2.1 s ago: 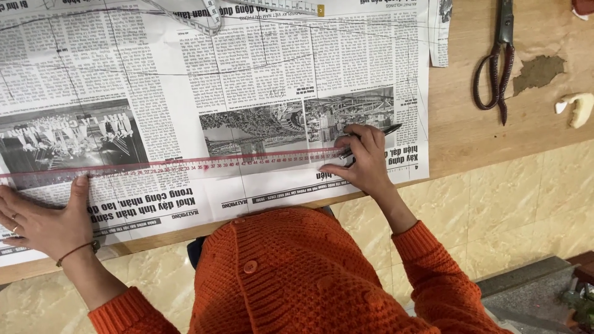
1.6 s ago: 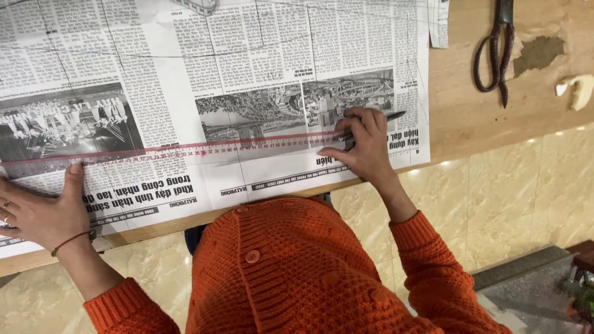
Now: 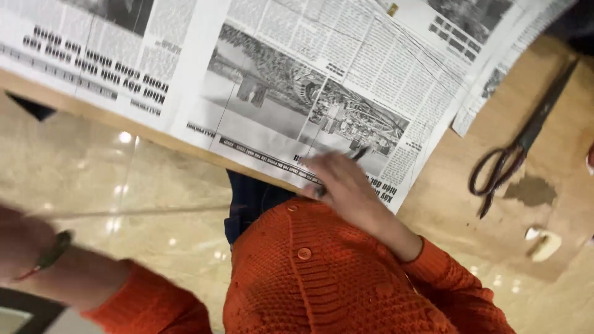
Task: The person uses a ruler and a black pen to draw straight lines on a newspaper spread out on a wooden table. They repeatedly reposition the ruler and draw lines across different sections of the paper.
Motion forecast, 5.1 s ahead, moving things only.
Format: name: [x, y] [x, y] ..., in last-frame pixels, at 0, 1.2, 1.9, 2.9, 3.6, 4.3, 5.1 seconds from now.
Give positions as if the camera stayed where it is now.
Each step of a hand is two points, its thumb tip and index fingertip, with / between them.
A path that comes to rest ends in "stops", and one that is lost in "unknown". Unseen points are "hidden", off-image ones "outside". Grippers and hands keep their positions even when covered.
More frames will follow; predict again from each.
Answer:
long clear ruler with red markings: [102, 214] [268, 211] [269, 213] [263, 225] [270, 210] [277, 199] [280, 191]
black pen: [342, 171] [360, 151] [359, 151] [359, 150] [360, 150] [359, 147] [375, 138]
left hand: [19, 218]/[45, 205] [266, 239]/[256, 220] [266, 238]/[258, 219] [260, 250]/[252, 231] [272, 228]/[271, 204] [278, 191]/[285, 170] [279, 190]/[284, 171]
right hand: [299, 187]/[296, 159] [318, 160]/[319, 138] [318, 160]/[317, 140] [318, 160]/[317, 139] [323, 158]/[307, 143] [318, 159]/[305, 145] [399, 130]/[364, 114]

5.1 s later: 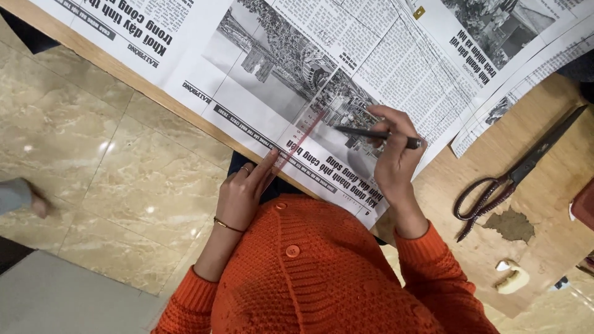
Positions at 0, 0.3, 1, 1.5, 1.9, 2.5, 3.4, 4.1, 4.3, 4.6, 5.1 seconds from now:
long clear ruler with red markings: [269, 173] [269, 173] [268, 174] [268, 174] [268, 175] [267, 174] [267, 175] [266, 173] [265, 173] [244, 156] outside
black pen: [377, 135] [366, 128] [362, 128] [360, 128] [361, 129] [361, 129] [360, 128] [348, 122] [346, 123] [415, 140] [296, 118]
left hand: [269, 172]/[278, 154] [269, 172]/[278, 153] [269, 173]/[279, 153] [268, 172]/[278, 153] [269, 173]/[278, 153] [269, 174]/[278, 153] [268, 173]/[279, 153] [270, 171]/[278, 152] [268, 171]/[277, 153] [230, 158]/[228, 159] outside
right hand: [403, 132]/[371, 109] [365, 121]/[356, 124] [360, 118]/[352, 122] [359, 118]/[353, 122] [359, 118]/[353, 121] [359, 118]/[353, 121] [357, 118]/[352, 120] [341, 113]/[339, 121] [335, 114]/[339, 127] [439, 167]/[414, 118] [244, 148]/[269, 138]

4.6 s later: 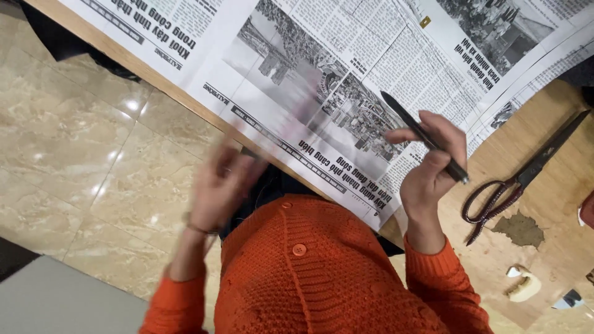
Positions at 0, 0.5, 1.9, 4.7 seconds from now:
long clear ruler with red markings: [260, 153] outside outside outside
black pen: [424, 136] [311, 116] [345, 122] [350, 123]
left hand: [247, 154]/[245, 156] outside outside outside
right hand: [447, 159]/[422, 117] [261, 144]/[285, 135] [312, 119]/[326, 115] [306, 115]/[329, 118]

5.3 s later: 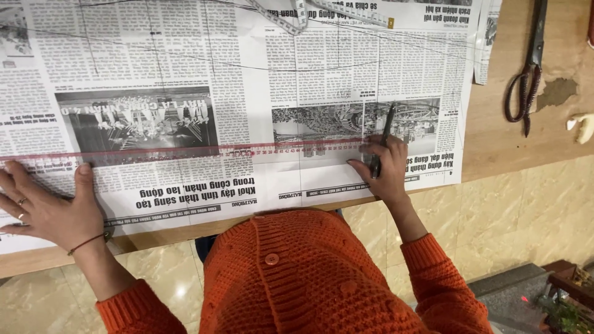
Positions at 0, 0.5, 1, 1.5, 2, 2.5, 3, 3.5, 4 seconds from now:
long clear ruler with red markings: [167, 155] [131, 153] [140, 240] [283, 204] [287, 221] [291, 220] [288, 215] stops
black pen: [383, 141] [348, 155] [314, 215] [383, 174] [383, 173] [382, 174] [381, 176] [383, 168] [329, 126]
left hand: [85, 162]/[7, 164] [69, 180]/[1, 186] [150, 255]/[98, 254] [272, 236]/[271, 221] [286, 255]/[279, 245] [289, 249]/[282, 240] stops
right hand: [350, 161]/[364, 147] [337, 170]/[344, 173] [317, 231]/[319, 230] [402, 204]/[370, 178] [403, 201]/[372, 178] [401, 202]/[370, 179] [404, 200]/[369, 175] [367, 171]/[360, 167] [309, 136]/[311, 134]

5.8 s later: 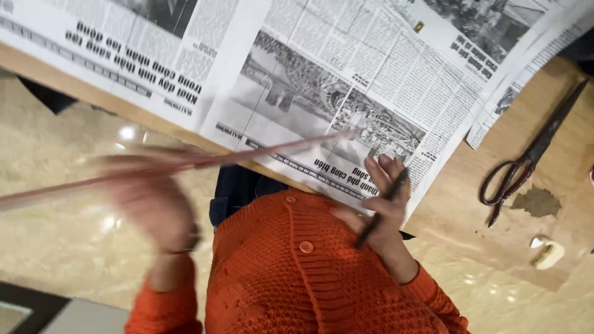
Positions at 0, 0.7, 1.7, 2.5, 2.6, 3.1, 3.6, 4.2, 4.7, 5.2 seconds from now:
long clear ruler with red markings: [158, 171] [180, 57] [166, 41] [158, 27] [158, 27] [160, 30] [147, 21] [150, 22] [162, 30] [162, 32]
black pen: [381, 209] [325, 137] [331, 143] [343, 150] [344, 150] [342, 150] [345, 151] [347, 149] [333, 160] [319, 139]
left hand: [113, 182]/[98, 172] [83, 23]/outside outside outside outside outside outside outside outside outside
right hand: [334, 210]/[361, 202] [295, 131]/[314, 124] [301, 135]/[330, 129] [307, 139]/[337, 136] [307, 141]/[338, 137] [306, 140]/[337, 136] [311, 138]/[341, 138] [314, 136]/[343, 137] [337, 140]/[348, 139] [319, 114]/[334, 104]

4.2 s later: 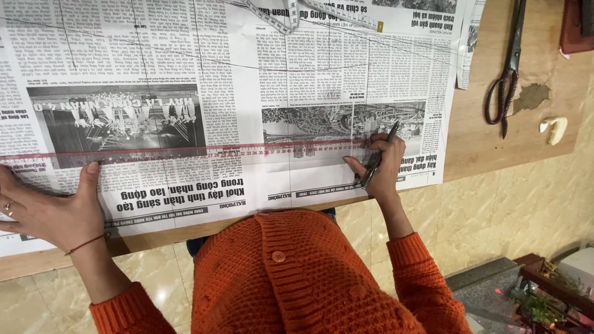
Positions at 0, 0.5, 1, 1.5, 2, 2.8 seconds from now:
long clear ruler with red markings: [181, 155] [190, 154] [190, 155] [178, 152] [173, 157] [159, 154]
black pen: [381, 153] [372, 166] [363, 164] [41, 138] [87, 144] [284, 136]
left hand: [98, 159]/[0, 165] [87, 162]/outside [97, 159]/outside [167, 156]/[73, 158] [178, 147]/[64, 159] [314, 199]/[294, 160]
right hand: [346, 156]/[371, 145] [365, 148]/[374, 143] [355, 147]/[356, 129] [20, 156]/[20, 146] [67, 155]/[90, 157] [273, 143]/[279, 142]

